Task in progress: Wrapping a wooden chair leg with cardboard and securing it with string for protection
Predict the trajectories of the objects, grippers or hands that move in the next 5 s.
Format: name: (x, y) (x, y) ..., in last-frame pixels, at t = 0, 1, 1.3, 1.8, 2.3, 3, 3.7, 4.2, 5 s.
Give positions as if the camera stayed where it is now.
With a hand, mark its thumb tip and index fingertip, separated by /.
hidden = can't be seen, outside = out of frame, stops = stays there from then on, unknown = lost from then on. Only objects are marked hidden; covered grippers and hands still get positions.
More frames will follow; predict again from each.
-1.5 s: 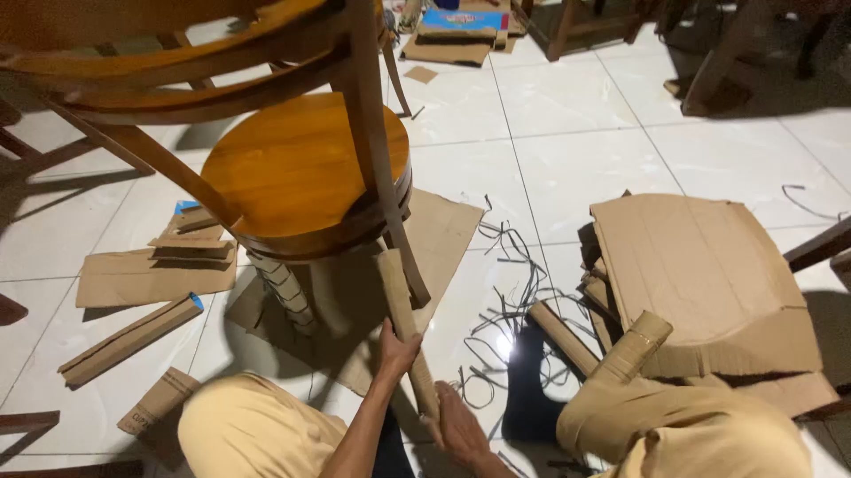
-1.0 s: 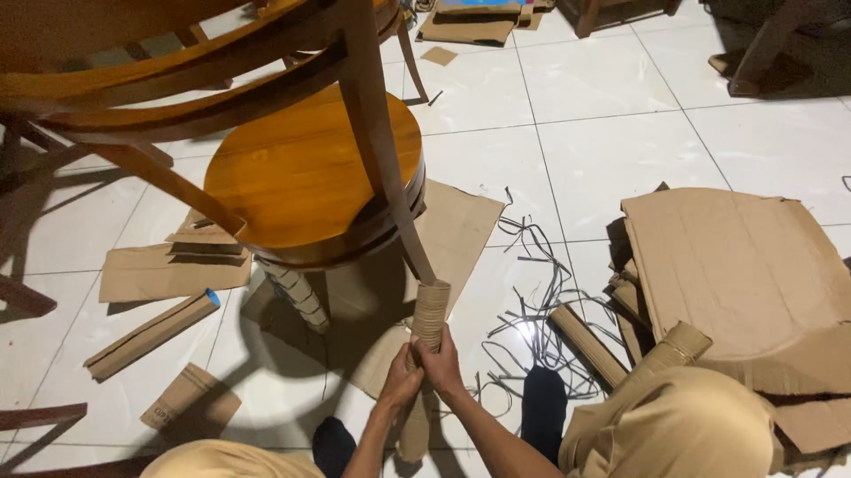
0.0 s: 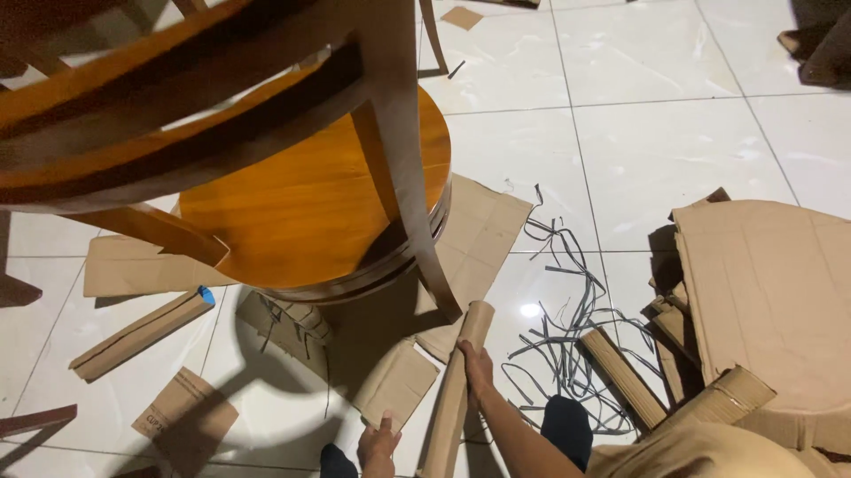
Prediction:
rolled cardboard sleeve: (455, 389) (436, 431) (443, 426) (428, 334) (409, 319) (413, 314) (417, 307) stops
left hand: (386, 414)/(388, 429) (374, 416)/(361, 409) (431, 345)/(420, 334) (422, 333)/(405, 322) (391, 319)/(386, 360) (424, 301)/(413, 333) (433, 294)/(415, 323) stops
right hand: (463, 343)/(464, 347) (423, 377)/(426, 374) (417, 387)/(444, 366) (439, 331)/(454, 290) (406, 326)/(427, 293) (407, 321)/(423, 309) (406, 310)/(417, 302) (393, 303)/(402, 295) (405, 303)/(408, 295)

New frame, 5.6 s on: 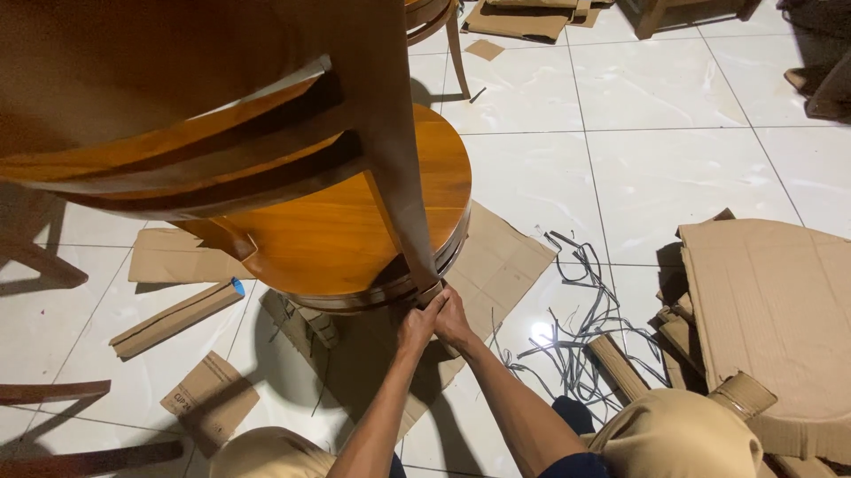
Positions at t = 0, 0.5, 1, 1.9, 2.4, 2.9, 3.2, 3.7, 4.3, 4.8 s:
rolled cardboard sleeve: (433, 304) (433, 304) (434, 303) (434, 304) (434, 303) (433, 303) (430, 308) (451, 311) (451, 315) (440, 320)
black string piece: hidden hidden hidden hidden hidden hidden hidden (551, 350) (544, 339) (443, 274)
left hand: (446, 295)/(429, 325) (446, 295)/(430, 326) (448, 294)/(429, 325) (447, 298)/(420, 306) (447, 297)/(426, 313) (445, 299)/(426, 309) (440, 302)/(424, 328) (440, 295)/(421, 329) (443, 292)/(428, 322) (440, 295)/(429, 321)
right hand: (419, 304)/(425, 293) (415, 306)/(426, 292) (416, 306)/(426, 290) (411, 301)/(422, 296) (416, 299)/(422, 291) (427, 302)/(435, 303) (422, 324)/(433, 296) (547, 356)/(553, 353) (547, 350)/(544, 345) (447, 282)/(443, 279)

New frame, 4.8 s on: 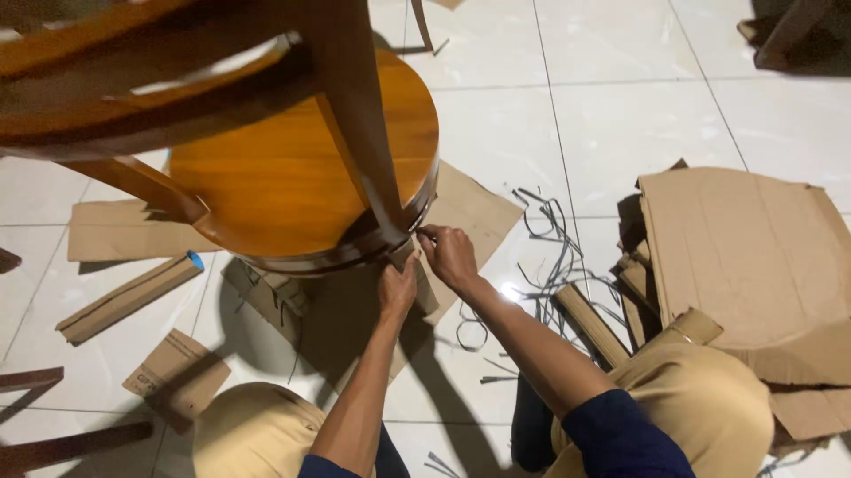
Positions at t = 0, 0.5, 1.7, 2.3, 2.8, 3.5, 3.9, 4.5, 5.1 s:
black string piece: (418, 232) (412, 251) (404, 257) (407, 260) (405, 271) (405, 282) stops
left hand: (415, 255)/(407, 282) (410, 270)/(410, 273) (395, 270)/(388, 272) (395, 270)/(393, 273) (400, 275)/(400, 277) (405, 285)/(404, 292) (411, 289)/(412, 295) (414, 300)/(416, 300) (396, 287)/(402, 283)
right hand: (421, 239)/(417, 237) (401, 264)/(409, 246) (403, 259)/(413, 246) (422, 261)/(421, 256) (420, 274)/(410, 269) (414, 277)/(401, 272) (410, 277)/(399, 270) (410, 271)/(396, 269) (402, 269)/(400, 272)

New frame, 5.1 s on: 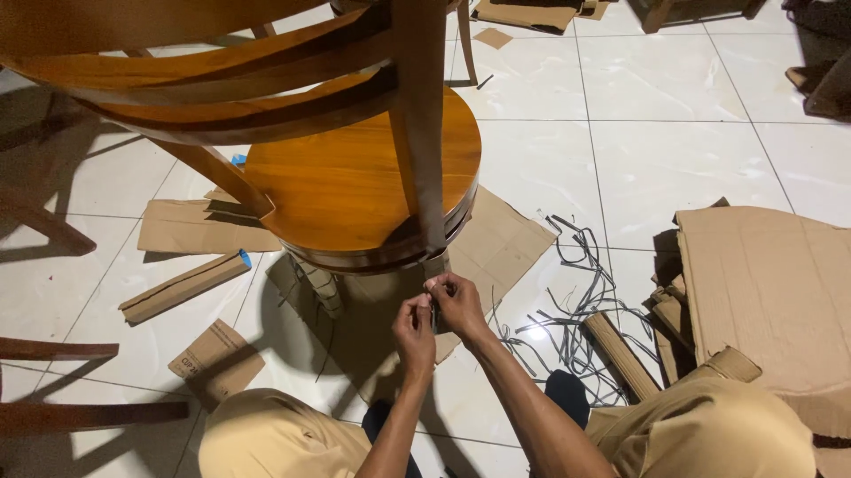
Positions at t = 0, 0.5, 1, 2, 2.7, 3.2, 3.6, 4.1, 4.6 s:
black string piece: (431, 296) (431, 296) (433, 299) (432, 290) (425, 281) (433, 279) (430, 280) (428, 289) (425, 291)
left hand: (423, 301)/(430, 298) (435, 308)/(430, 302) (439, 314)/(439, 317) (419, 305)/(414, 322) (395, 296)/(401, 299) (425, 286)/(430, 288) (423, 286)/(422, 288) (424, 304)/(428, 300) (415, 296)/(420, 315)
right hand: (431, 285)/(428, 287) (430, 285)/(427, 287) (432, 285)/(429, 285) (443, 281)/(444, 281) (432, 281)/(438, 288) (430, 282)/(436, 284) (430, 285)/(434, 291) (431, 289)/(433, 290) (434, 287)/(433, 281)

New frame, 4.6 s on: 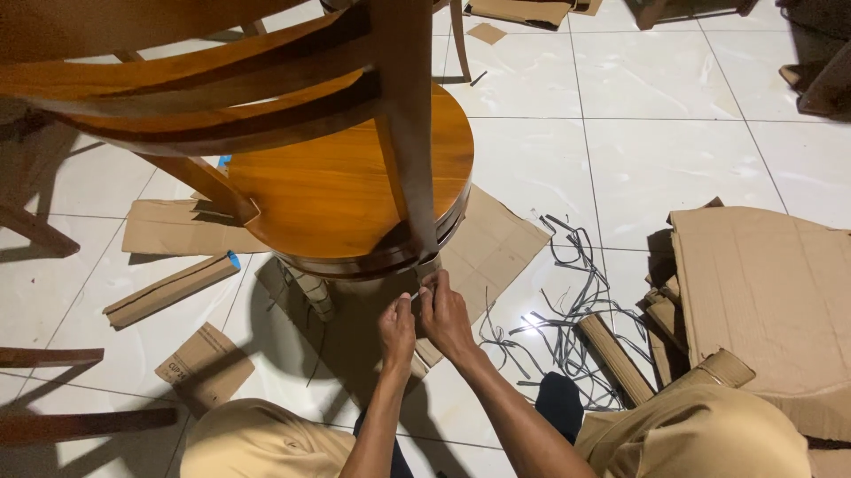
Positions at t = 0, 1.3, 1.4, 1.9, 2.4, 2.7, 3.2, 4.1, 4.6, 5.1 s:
black string piece: (416, 293) (440, 269) (445, 273) (437, 268) (434, 268) (434, 271) (432, 287) (433, 281) (432, 282) (426, 286)
left hand: (406, 298)/(411, 318) (416, 276)/(407, 268) (414, 277)/(407, 270) (427, 285)/(428, 308) (426, 284)/(420, 314) (428, 284)/(424, 304) (426, 281)/(430, 287) (431, 286)/(431, 290) (433, 289)/(430, 293) (425, 286)/(423, 298)
right hand: (425, 290)/(424, 284) (470, 254)/(462, 262) (470, 254)/(462, 262) (467, 253)/(460, 260) (443, 270)/(444, 262) (441, 271)/(446, 279) (438, 291)/(436, 292) (438, 280)/(437, 277) (434, 288)/(433, 282) (435, 290)/(426, 281)

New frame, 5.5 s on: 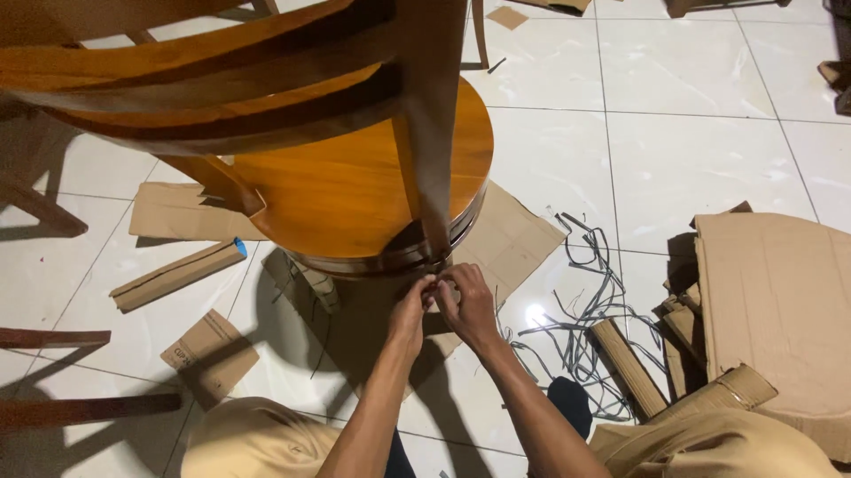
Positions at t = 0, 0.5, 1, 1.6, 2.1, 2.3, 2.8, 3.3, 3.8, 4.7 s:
black string piece: (437, 278) (442, 274) (452, 273) (446, 262) stops
black string piece: hidden hidden hidden hidden hidden hidden hidden (556, 323) (555, 321) (421, 362)
left hand: (435, 274)/(435, 283) (441, 284)/(439, 283) (426, 291)/(434, 286) (429, 308)/(424, 305) (448, 355)/(439, 350) (457, 347)/(454, 345) (457, 347)/(456, 341) (444, 344)/(444, 340) (434, 345)/(434, 340) (419, 349)/(430, 345)
right hand: (443, 281)/(440, 281) (447, 275)/(446, 282) (463, 266)/(460, 274) (488, 302)/(487, 305) (546, 351)/(545, 341) (549, 326)/(554, 309) (564, 327)/(567, 321) (565, 339)/(567, 338) (571, 347)/(569, 334) (442, 377)/(440, 393)

